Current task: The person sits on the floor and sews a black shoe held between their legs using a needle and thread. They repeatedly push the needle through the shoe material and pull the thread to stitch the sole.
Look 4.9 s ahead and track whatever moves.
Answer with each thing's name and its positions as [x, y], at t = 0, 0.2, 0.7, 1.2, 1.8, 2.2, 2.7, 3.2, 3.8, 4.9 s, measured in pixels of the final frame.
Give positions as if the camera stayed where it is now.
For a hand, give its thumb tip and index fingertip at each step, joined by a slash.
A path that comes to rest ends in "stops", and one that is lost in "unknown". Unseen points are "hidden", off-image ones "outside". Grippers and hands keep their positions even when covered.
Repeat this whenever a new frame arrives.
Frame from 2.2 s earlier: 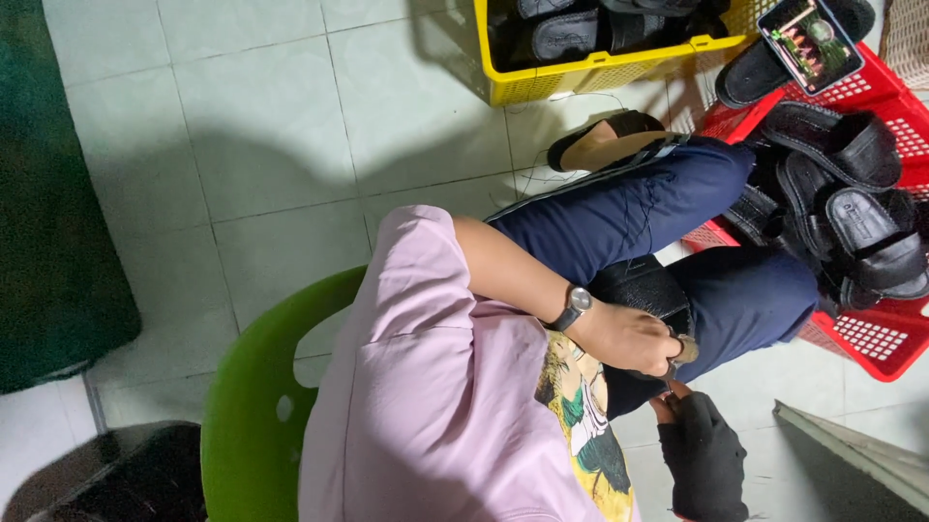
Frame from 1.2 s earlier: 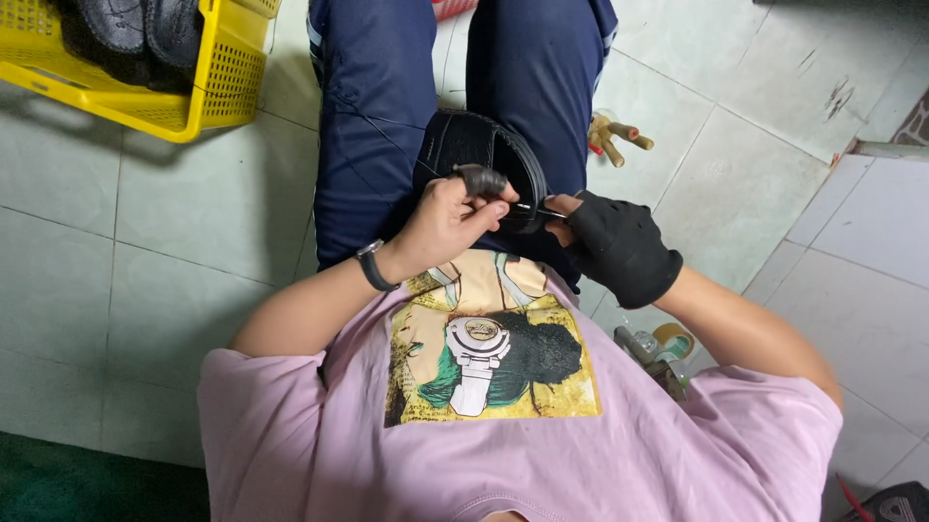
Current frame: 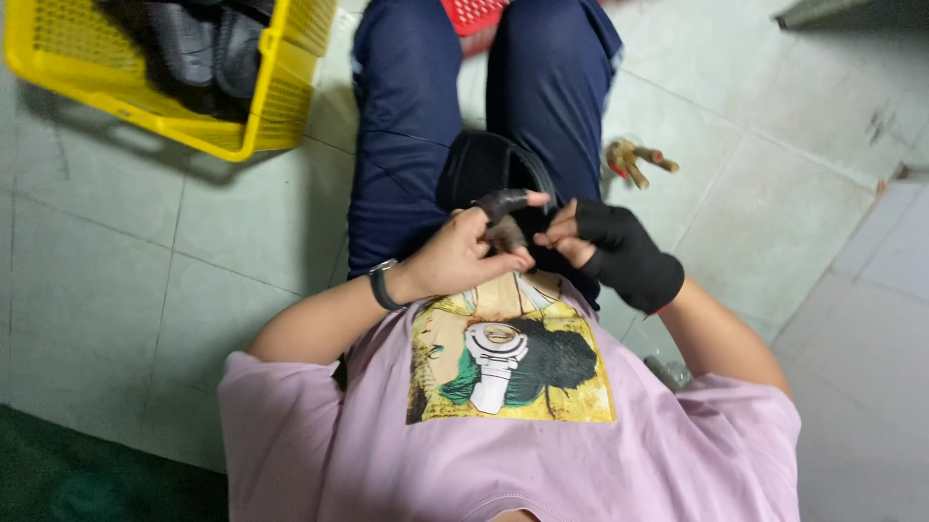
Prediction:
black slide sandal: [493, 186] [494, 181] [512, 183] [499, 189] [492, 183] [501, 180] [497, 182] [490, 181] [490, 178] [499, 191]
sewing awl with wooden handle: [559, 239] [562, 238] [570, 234] [578, 231] [570, 218] [572, 224] [565, 235] [572, 227] [572, 233] [835, 232]
black sewing thread: hidden hidden [411, 144] [506, 196] [402, 135] [404, 136] [401, 135] [390, 135] [404, 136] [493, 193]
left hand: [531, 264]/[542, 197] [530, 250]/[532, 204] [494, 207]/[482, 195] [474, 101]/[491, 130] [309, 130]/[309, 135] [546, 239]/[540, 198] [550, 254]/[544, 204] [525, 249]/[545, 225] [561, 251]/[558, 187] [447, 158]/[412, 188]
right hand: [560, 243]/[541, 240] [561, 253]/[562, 246] [583, 198]/[600, 186] [567, 234]/[558, 191] [608, 223]/[557, 203] [610, 254]/[585, 221] [582, 254]/[564, 215] [573, 247]/[571, 222] [607, 256]/[560, 209] [817, 214]/[835, 208]

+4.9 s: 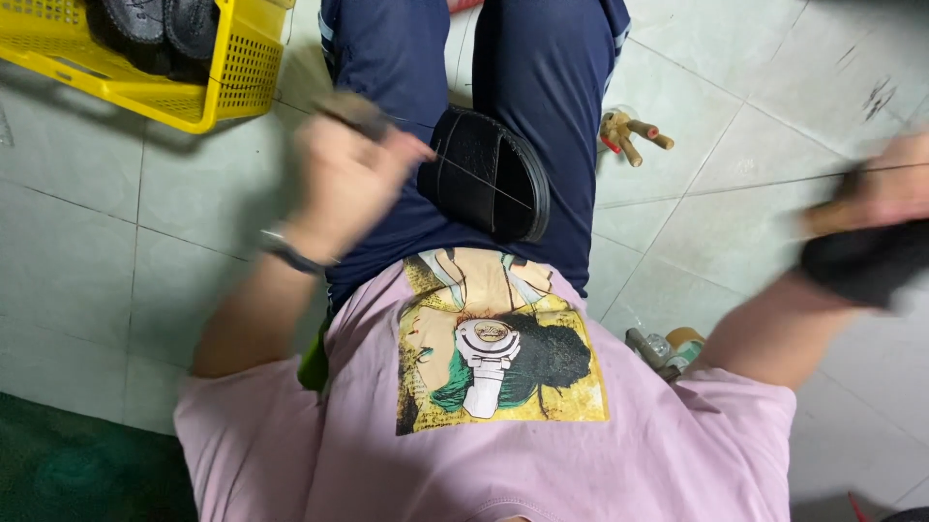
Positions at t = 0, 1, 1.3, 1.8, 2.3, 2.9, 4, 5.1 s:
black slide sandal: [486, 174] [482, 161] [484, 173] [487, 164] [483, 165] [477, 167] [483, 173] [499, 190]
sewing awl with wooden handle: [827, 218] [568, 206] [569, 205] [566, 208] [554, 221] [559, 213] [592, 214] hidden
black sewing thread: [479, 177] [382, 115] [391, 118] [387, 116] [381, 120] [375, 122] [506, 221] [529, 205]
left hand: [429, 144]/[390, 178] [542, 233]/[547, 200] [266, 89]/[207, 60] [540, 232]/[536, 181] [538, 247]/[530, 199] [514, 221]/[526, 215] [532, 245]/[524, 203] [475, 203]/[479, 163]
right hand: [812, 198]/[830, 193] [563, 213]/[553, 169] [590, 223]/[570, 194] [603, 234]/[580, 206] [566, 234]/[562, 209] [568, 225]/[549, 188] [563, 223]/[561, 216] [588, 196]/[595, 143]

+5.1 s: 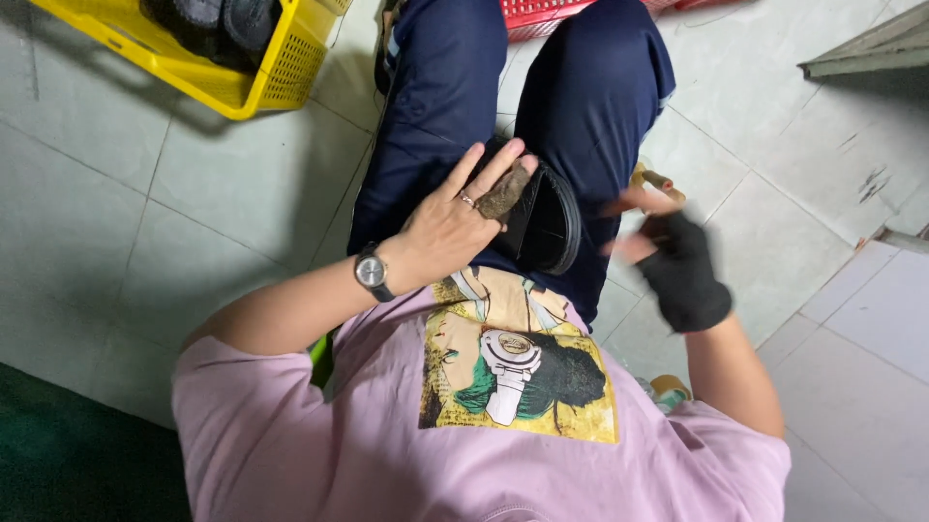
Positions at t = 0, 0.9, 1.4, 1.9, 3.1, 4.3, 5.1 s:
black slide sandal: [534, 215] [518, 195] [527, 203] [519, 194] [531, 154] [528, 174] [529, 171]
sewing awl with wooden handle: hidden [613, 229] [593, 237] [579, 245] [571, 241] [552, 246] [566, 245]
black sewing thread: [559, 232] [442, 142] [546, 229] [434, 145] hidden [455, 171] hidden
left hand: [508, 224]/[520, 188] [561, 289]/[529, 278] [486, 191]/[497, 185] [559, 267]/[559, 223] [554, 245]/[542, 228] [540, 258]/[523, 239] [538, 244]/[547, 237]
right hand: [614, 231]/[626, 184] [595, 229]/[590, 205] [623, 249]/[582, 221] [614, 283]/[609, 259] [561, 255]/[572, 223] [562, 265]/[550, 232] [561, 257]/[569, 234]

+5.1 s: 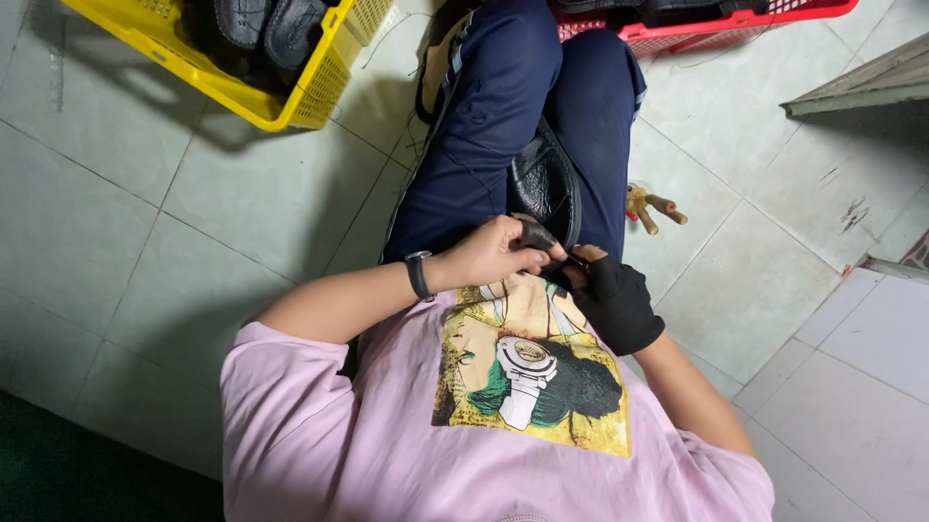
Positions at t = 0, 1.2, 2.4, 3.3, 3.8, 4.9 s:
sewing awl with wooden handle: [575, 261] [586, 279] [845, 333] [582, 257] [582, 253] [583, 280]
black sewing thread: hidden hidden [527, 240] [522, 224] [519, 215] [464, 201]
left hand: [551, 257]/[560, 250] [537, 276]/[527, 264] [410, 136]/[419, 105] [559, 210]/[550, 214] [433, 168]/[437, 168] [561, 288]/[550, 266]
right hand: [570, 272]/[578, 250] [572, 286]/[578, 269] [838, 320]/[859, 309] [578, 258]/[570, 226] [599, 269]/[578, 240] [583, 287]/[581, 261]

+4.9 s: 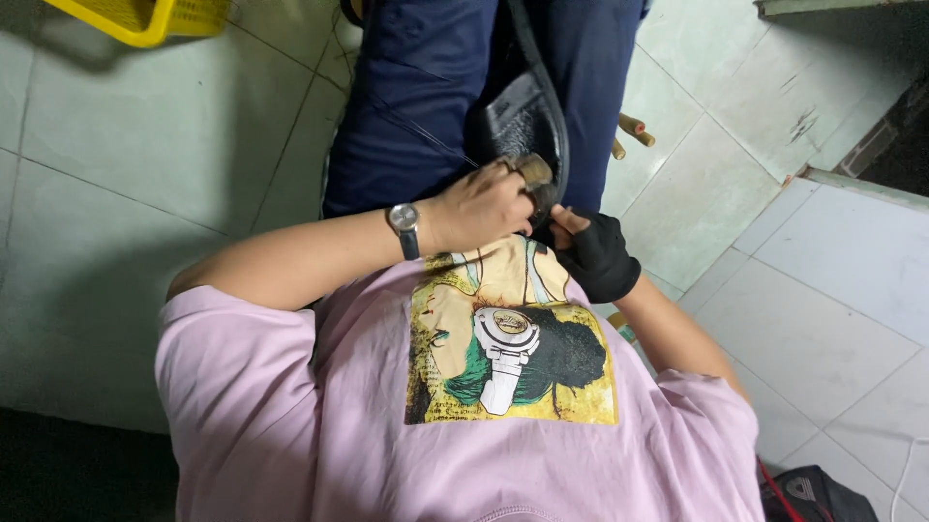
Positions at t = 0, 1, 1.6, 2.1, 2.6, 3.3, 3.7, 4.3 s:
black slide sandal: [523, 123] [517, 109] [514, 110] [522, 107] [521, 104] [529, 119] [528, 114] [534, 124]
sewing awl with wooden handle: [557, 222] [559, 217] [542, 212] [558, 207] [552, 210] [569, 235] [527, 231] hidden
black sewing thread: [414, 133] [408, 122] [403, 133] hidden hidden hidden [491, 257] [534, 270]
left hand: [533, 234]/[521, 208] [526, 214]/[509, 189] [524, 215]/[494, 194] [542, 240]/[526, 219] [528, 208]/[526, 189] [544, 232]/[517, 209] [520, 236]/[542, 179] [474, 143]/[496, 110]
right hand: [556, 229]/[556, 201] [567, 225]/[554, 191] [543, 216]/[543, 206] [557, 226]/[564, 188] [554, 225]/[554, 193] [551, 238]/[550, 226] [521, 233]/[524, 225] [647, 216]/[651, 188]

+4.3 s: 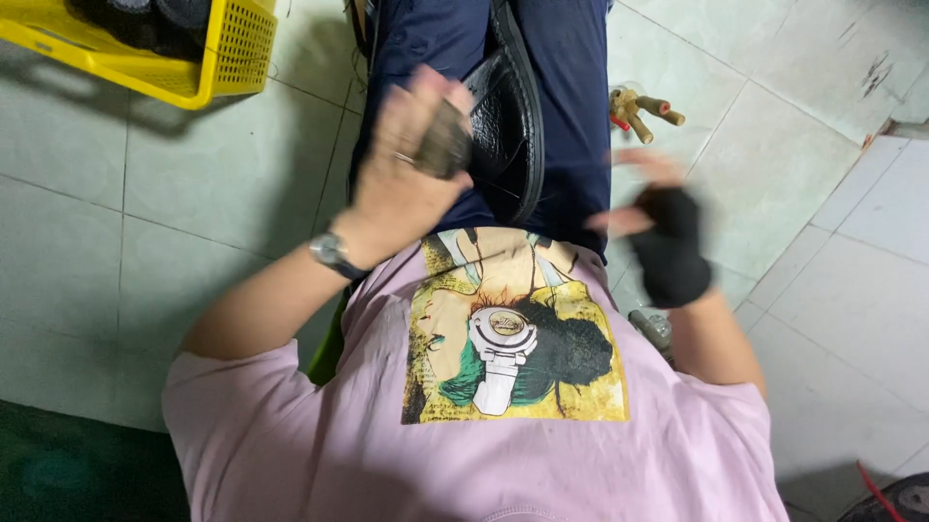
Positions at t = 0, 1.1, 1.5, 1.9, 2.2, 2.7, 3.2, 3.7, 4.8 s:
black slide sandal: [502, 128] [504, 119] [504, 115] [508, 109] [505, 111] [516, 117] [505, 118] [505, 114] [498, 132]
sewing awl with wooden handle: hidden [594, 219] [554, 199] [562, 197] [553, 207] [564, 204] [553, 206] [631, 239] [800, 214]
black sewing thread: [530, 268] [476, 261] [493, 179] [426, 128] [422, 139] [421, 143] [408, 135] hidden [684, 205]
left hand: [452, 154]/[461, 120] [496, 209]/[479, 205] [439, 157]/[459, 115] [543, 210]/[536, 162] [538, 213]/[533, 169] [536, 214]/[516, 207] [533, 208]/[519, 201] [551, 214]/[534, 207] [348, 73]/[344, 50]
right hand: [649, 201]/[647, 172] [575, 220]/[578, 192] [575, 220]/[545, 182] [582, 231]/[553, 178] [563, 230]/[542, 188] [566, 221]/[573, 187] [563, 220]/[555, 190] [650, 250]/[614, 202] [864, 161]/[854, 147]

